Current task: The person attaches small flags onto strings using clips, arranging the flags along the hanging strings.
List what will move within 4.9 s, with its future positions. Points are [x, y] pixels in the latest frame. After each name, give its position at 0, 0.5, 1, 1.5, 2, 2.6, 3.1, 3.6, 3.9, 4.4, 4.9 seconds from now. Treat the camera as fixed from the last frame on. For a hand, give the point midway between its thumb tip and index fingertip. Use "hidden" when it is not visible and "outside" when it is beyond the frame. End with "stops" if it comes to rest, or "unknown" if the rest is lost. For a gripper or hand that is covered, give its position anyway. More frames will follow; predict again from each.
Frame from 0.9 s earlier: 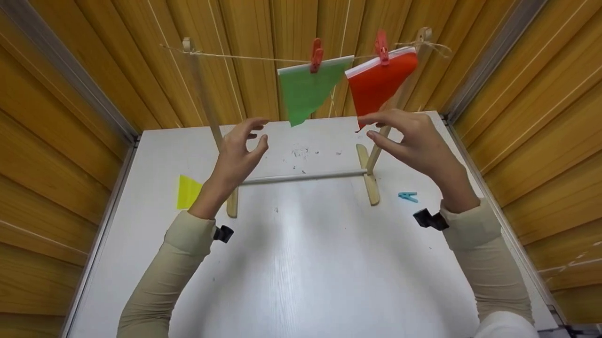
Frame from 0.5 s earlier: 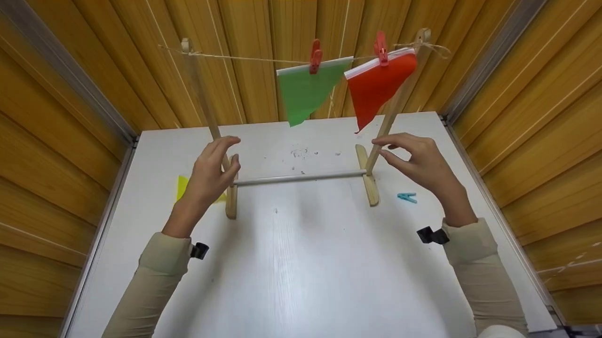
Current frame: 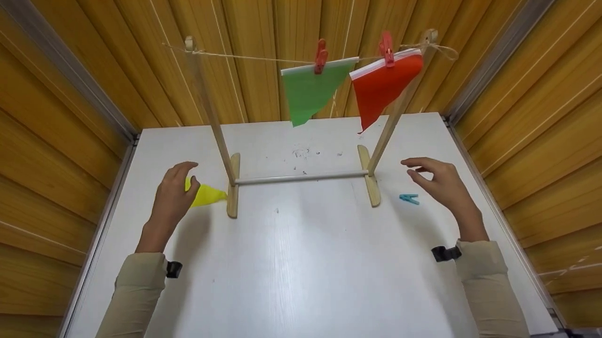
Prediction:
left hand: [201, 174] [195, 182] [193, 185] [184, 186] [177, 195] [177, 200] [180, 203] [182, 201] [181, 197] stops
right hand: [410, 171] [413, 177] [416, 184] [417, 191] [418, 198] [420, 202] [420, 201] [419, 201] [421, 199] [423, 199] [426, 198]

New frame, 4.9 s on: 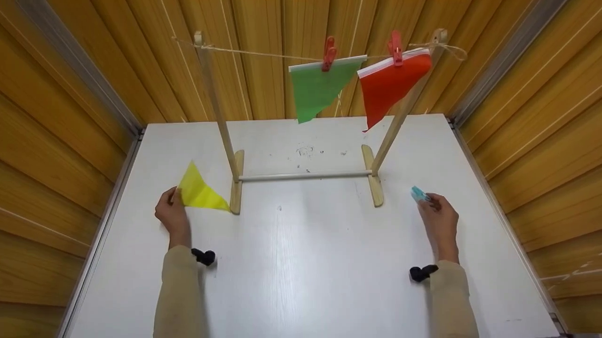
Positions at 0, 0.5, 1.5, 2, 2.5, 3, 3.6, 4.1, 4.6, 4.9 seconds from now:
yellow triangular flag: [198, 191] [201, 188] [200, 177] [209, 167] [218, 163] [242, 160] [243, 133] [239, 118] [241, 104] [243, 99]
blue clothespin: [420, 194] [423, 191] [413, 182] [404, 174] [399, 168] [385, 163] [363, 159] [356, 145] [352, 121] [348, 106]
left hand: [183, 191] [186, 186] [195, 167] [206, 160] [217, 153] [233, 153] [234, 124] [229, 102] [232, 88] [233, 81]
right hand: [430, 200] [432, 196] [424, 188] [415, 180] [410, 174] [398, 168] [380, 162] [373, 150] [369, 124] [367, 110]

